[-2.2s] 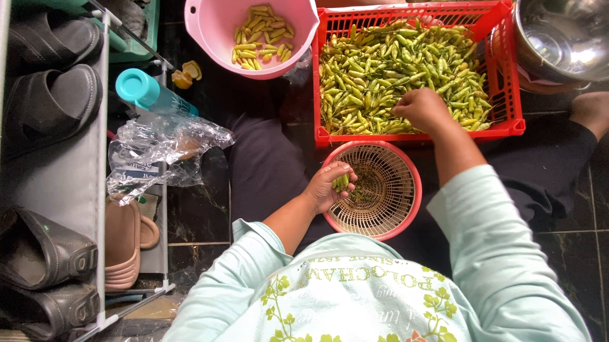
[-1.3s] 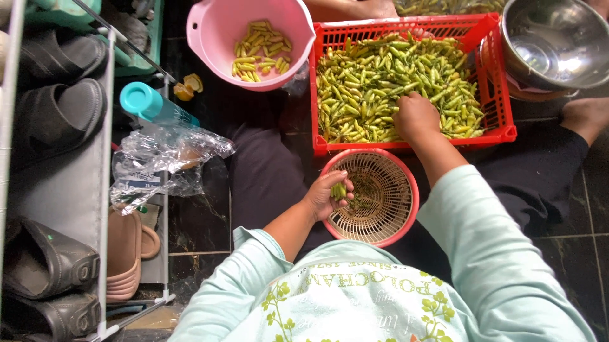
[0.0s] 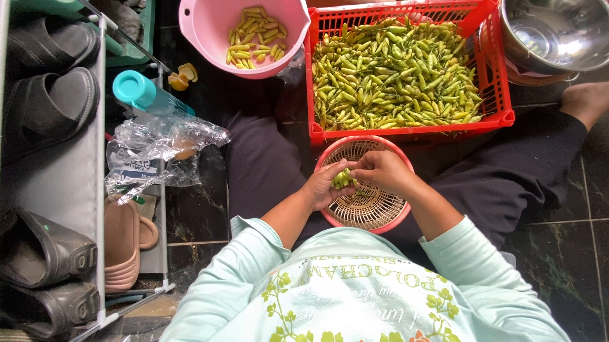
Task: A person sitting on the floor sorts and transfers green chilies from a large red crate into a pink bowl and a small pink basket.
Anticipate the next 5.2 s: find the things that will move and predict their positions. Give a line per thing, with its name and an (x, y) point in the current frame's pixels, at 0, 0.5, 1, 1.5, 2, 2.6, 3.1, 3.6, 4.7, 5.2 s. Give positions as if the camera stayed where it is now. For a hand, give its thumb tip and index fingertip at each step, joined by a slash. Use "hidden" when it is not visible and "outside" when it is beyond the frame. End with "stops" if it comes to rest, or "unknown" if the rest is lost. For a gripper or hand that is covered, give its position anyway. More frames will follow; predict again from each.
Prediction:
handful of green chilies: (343, 179) (342, 180) (341, 188) (325, 171) hidden hidden hidden hidden hidden hidden
handful of green chilies: hidden hidden hidden hidden hidden hidden (388, 116) (350, 175) (343, 175) (346, 169)
left hand: (345, 159)/(355, 162) (345, 162)/(354, 167) (355, 180)/(353, 176) (336, 156)/(337, 155) outside (353, 183)/(363, 179) (347, 143)/(351, 132) (338, 153)/(360, 154) (346, 164)/(355, 158) (334, 148)/(360, 152)
right hand: (354, 176)/(356, 171) (362, 168)/(362, 163) (357, 175)/(359, 174) (368, 182)/(362, 174) (372, 177)/(367, 175) (382, 80)/(387, 63) (388, 106)/(385, 99) (365, 173)/(360, 164) (371, 172)/(367, 168) (347, 179)/(351, 177)

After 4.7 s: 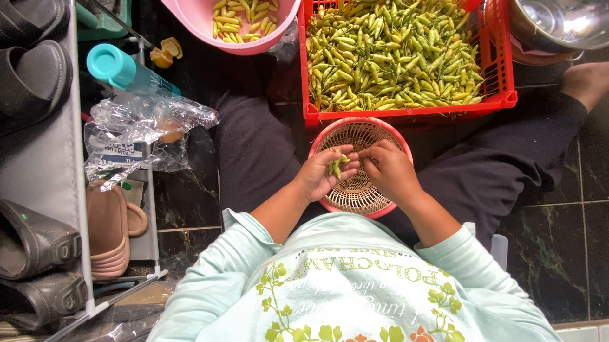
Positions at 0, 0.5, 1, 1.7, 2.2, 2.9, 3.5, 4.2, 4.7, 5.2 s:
handful of green chilies: (337, 165) (339, 159) (336, 160) (338, 161) (335, 160) (335, 158) (333, 154) (327, 161) (331, 163) (329, 156)
single green chili: hidden hidden hidden hidden hidden hidden hidden hidden (402, 78) (350, 164)
left hand: (340, 153)/(349, 147) (328, 137)/(355, 142) (351, 165)/(351, 159) (320, 137)/(353, 143) (352, 161)/(349, 155) (333, 146)/(338, 144) (325, 146)/(330, 142) (324, 147)/(331, 144) (336, 147)/(337, 141) (350, 153)/(347, 147)
right hand: (366, 163)/(362, 158) (341, 169)/(345, 167) (355, 159)/(357, 157) (334, 172)/(344, 171) (353, 162)/(356, 157) (358, 159)/(354, 157) (336, 172)/(333, 170) (404, 80)/(402, 69) (399, 73)/(404, 75) (352, 152)/(353, 151)

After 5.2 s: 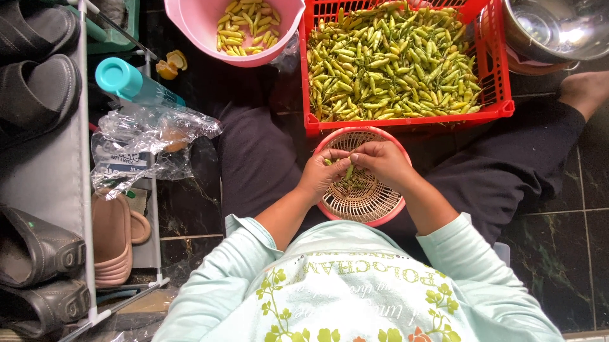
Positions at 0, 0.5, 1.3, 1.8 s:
left hand: (350, 160)/(347, 154) (355, 169)/(354, 166) (350, 171)/(349, 172) (351, 175)/(349, 168)

